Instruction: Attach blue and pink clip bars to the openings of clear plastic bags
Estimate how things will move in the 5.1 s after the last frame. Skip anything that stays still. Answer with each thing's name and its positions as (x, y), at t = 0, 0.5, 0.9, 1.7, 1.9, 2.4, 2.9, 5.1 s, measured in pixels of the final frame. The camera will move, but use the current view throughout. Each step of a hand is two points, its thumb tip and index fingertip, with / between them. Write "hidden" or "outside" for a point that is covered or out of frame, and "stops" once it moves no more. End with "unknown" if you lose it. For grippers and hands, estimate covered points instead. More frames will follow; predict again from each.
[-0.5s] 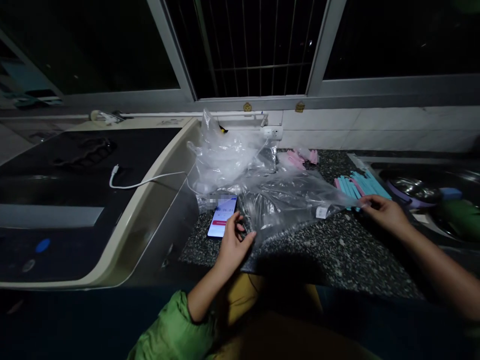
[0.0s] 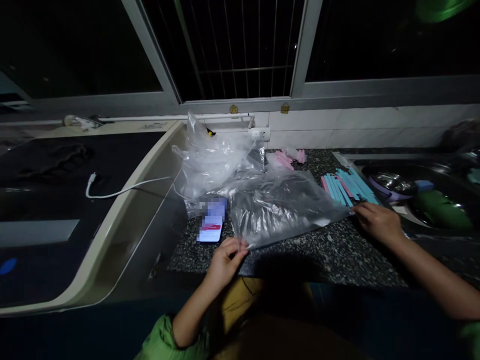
clear plastic bag with white label: (283, 208) (284, 218) (281, 211) (294, 198) (289, 203) (266, 217) (249, 209) (307, 235)
left hand: (246, 250)/(248, 255) (230, 206)/(238, 216) (235, 206)/(234, 209) (223, 186)/(219, 193) (220, 199)/(217, 203) (276, 148)/(271, 150) (269, 114)/(260, 124) (281, 233)/(273, 214)
right hand: (357, 212)/(350, 212) (317, 172)/(322, 179) (310, 169)/(315, 172) unknown

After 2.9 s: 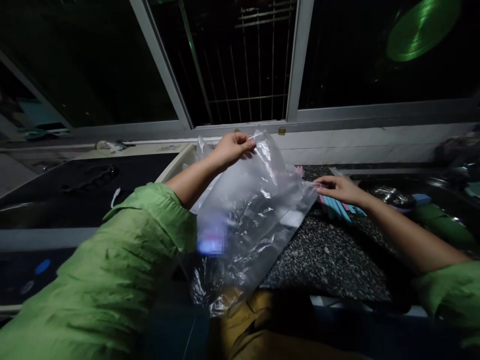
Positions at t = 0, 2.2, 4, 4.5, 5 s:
clear plastic bag with white label: (247, 220) (305, 248) (297, 246) (309, 260) (305, 255)
left hand: (262, 140)/(256, 148) (279, 245)/(272, 227) (287, 289)/(294, 279) (281, 304)/(289, 292) (239, 262)/(249, 241)

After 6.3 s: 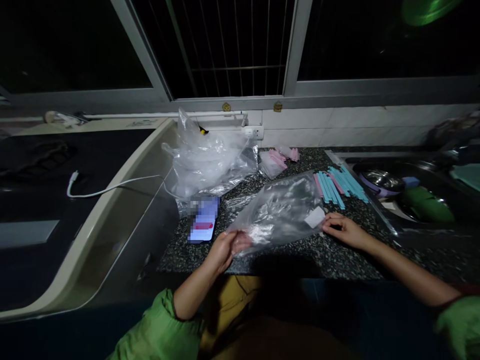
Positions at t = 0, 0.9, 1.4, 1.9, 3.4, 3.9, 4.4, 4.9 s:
clear plastic bag with white label: (277, 212) (272, 218) (272, 223) (267, 223) (271, 230) (275, 252) (272, 237) (271, 219)
left hand: (242, 228)/(246, 230) (246, 234)/(249, 220) (268, 234)/(264, 212) (263, 234)/(259, 213) (250, 242)/(254, 226) (242, 279)/(252, 260) (241, 248)/(249, 247) (243, 230)/(243, 228)
right hand: (321, 228)/(323, 234) (309, 217)/(309, 218) (288, 200)/(287, 198) (278, 214)/(276, 209) (289, 214)/(285, 214) (308, 243)/(296, 241) (304, 246)/(298, 244) (299, 234)/(309, 244)

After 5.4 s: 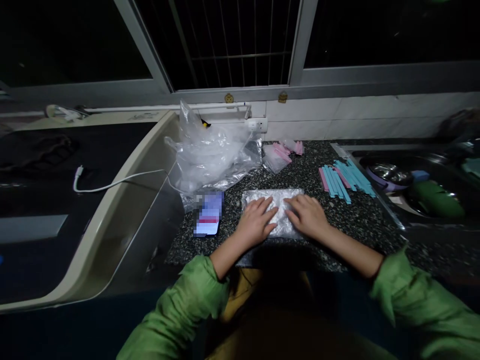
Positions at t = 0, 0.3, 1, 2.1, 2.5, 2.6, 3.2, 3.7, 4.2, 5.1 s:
clear plastic bag with white label: (276, 212) (274, 215) (275, 213) (273, 220) (279, 226) (279, 225) (278, 226) (276, 237) (273, 235) (267, 221)
left hand: (274, 225)/(275, 209) (278, 231)/(278, 210) (280, 221)/(277, 202) (261, 218)/(256, 206) (268, 250)/(263, 243) (267, 242)/(266, 231) (265, 219)/(263, 204) (249, 276)/(263, 245) (250, 243)/(261, 241) (255, 227)/(253, 223)
right hand: (289, 211)/(287, 203) (282, 218)/(280, 209) (282, 205)/(281, 197) (282, 207)/(277, 200) (270, 205)/(266, 202) (276, 204)/(274, 203) (287, 204)/(285, 201) (305, 237)/(294, 235) (298, 233)/(289, 228) (289, 224)/(297, 230)

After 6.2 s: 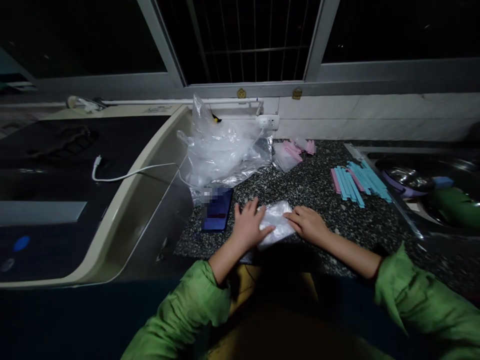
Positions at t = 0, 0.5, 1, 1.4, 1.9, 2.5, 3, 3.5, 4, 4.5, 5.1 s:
clear plastic bag with white label: (275, 223) (272, 222) (275, 227) (277, 215) (272, 204) (268, 203) (283, 211) (282, 208) (276, 205) (278, 206) (277, 212)
left hand: (271, 225)/(265, 206) (278, 242)/(280, 223) (273, 211)/(266, 203) (274, 198)/(268, 198) (269, 185)/(267, 189) (264, 183)/(264, 187) (284, 201)/(281, 206) (283, 200)/(279, 206) (276, 197)/(271, 195) (274, 191)/(272, 198) (275, 198)/(272, 199)
right hand: (287, 220)/(283, 215) (285, 209)/(284, 205) (286, 209)/(289, 207) (291, 194)/(292, 200) (282, 202)/(288, 209) (279, 214)/(285, 217) (293, 192)/(297, 197) (300, 187)/(300, 190) (341, 190)/(342, 191) (337, 190)/(346, 191) (336, 187)/(345, 190)

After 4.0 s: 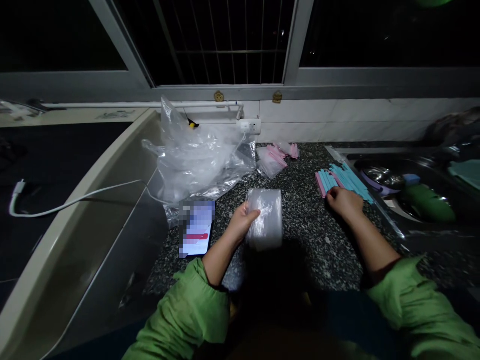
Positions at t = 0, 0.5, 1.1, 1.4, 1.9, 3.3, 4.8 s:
clear plastic bag with white label: (265, 219) (266, 221) (266, 227) (263, 226) (262, 228) (262, 234) (260, 232)
blue clip bar: hidden (325, 185) (320, 181) (306, 183) (293, 188) (268, 208) (263, 208)
right hand: (327, 195)/(329, 196) (324, 195)/(332, 196) (323, 193)/(332, 195) (313, 195)/(319, 195) (303, 198)/(308, 199) (285, 217)/(285, 213) (272, 213)/(269, 210)

